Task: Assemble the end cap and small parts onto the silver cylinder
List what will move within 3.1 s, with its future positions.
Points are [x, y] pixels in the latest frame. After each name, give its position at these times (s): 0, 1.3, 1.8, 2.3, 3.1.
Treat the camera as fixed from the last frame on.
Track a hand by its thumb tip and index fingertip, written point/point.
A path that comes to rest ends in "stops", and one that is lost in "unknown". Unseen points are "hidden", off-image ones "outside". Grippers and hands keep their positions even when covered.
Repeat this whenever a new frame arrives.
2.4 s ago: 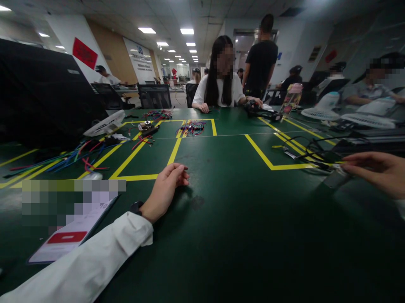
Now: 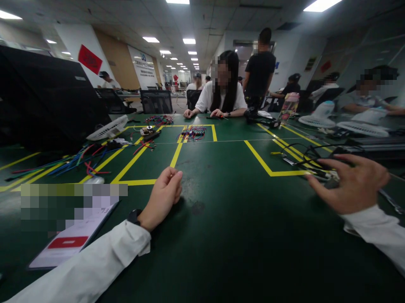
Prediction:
silver cylinder with end cap: [330, 180] [229, 195] [227, 198] stops
left hand: [183, 174]/[179, 181] [176, 177]/[170, 200] stops
right hand: [309, 179]/[323, 163] [228, 206]/[221, 185] [229, 191]/[227, 189] [246, 182]/[243, 181] [232, 210]/[227, 186]

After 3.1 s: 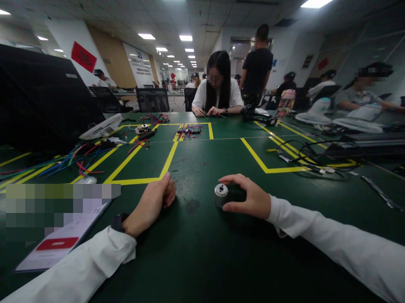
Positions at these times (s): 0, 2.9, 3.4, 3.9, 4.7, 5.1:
left hand: [170, 175]/[163, 197] [167, 174]/[162, 196] [168, 174]/[162, 196] [169, 174]/[164, 196] [173, 180]/[169, 184] [178, 185]/[160, 195]

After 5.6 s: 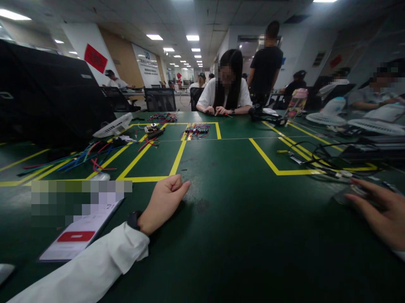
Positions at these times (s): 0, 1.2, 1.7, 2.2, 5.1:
right hand: [344, 196]/[347, 178] [240, 185]/[236, 182] [250, 207]/[246, 202] [235, 215]/[230, 187] unknown

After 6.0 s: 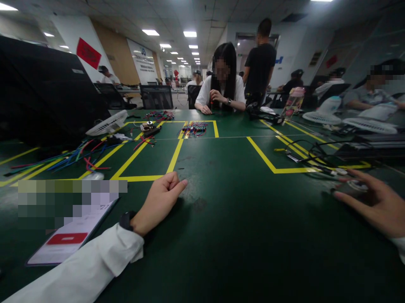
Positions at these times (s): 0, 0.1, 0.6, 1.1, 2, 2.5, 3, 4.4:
silver cylinder with end cap: [350, 190] [349, 192] [349, 192] [349, 192] [235, 189] [236, 189] [235, 193] [227, 197]
right hand: [339, 194]/[351, 170] [340, 192]/[367, 163] [277, 202]/[282, 205] [351, 203]/[357, 181] [238, 183]/[226, 174] [239, 178]/[228, 185] [236, 193]/[237, 177] [246, 206]/[243, 202]

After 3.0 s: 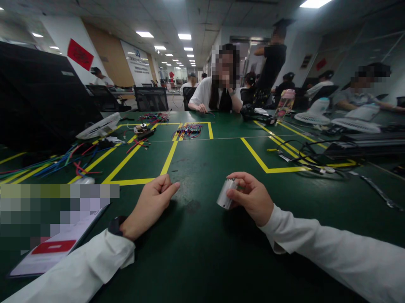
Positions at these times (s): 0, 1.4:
silver cylinder with end cap: [227, 194] [219, 198]
right hand: [227, 193]/[228, 178] [238, 207]/[235, 202]

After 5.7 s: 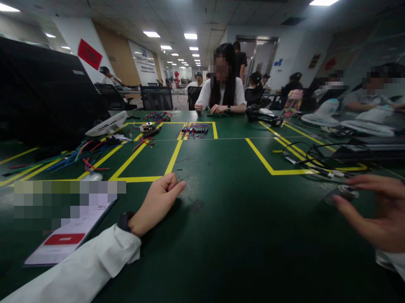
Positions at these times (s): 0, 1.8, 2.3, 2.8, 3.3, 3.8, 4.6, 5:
silver cylinder with end cap: [340, 196] [225, 199] [224, 200] [224, 200] [224, 200] [255, 199] [344, 196] [344, 196]
small black part: hidden hidden [226, 192] [240, 202] stops
right hand: [332, 197]/[352, 186] [226, 208]/[219, 186] [227, 198]/[226, 191] [244, 206]/[240, 202] [229, 214]/[226, 185] unknown

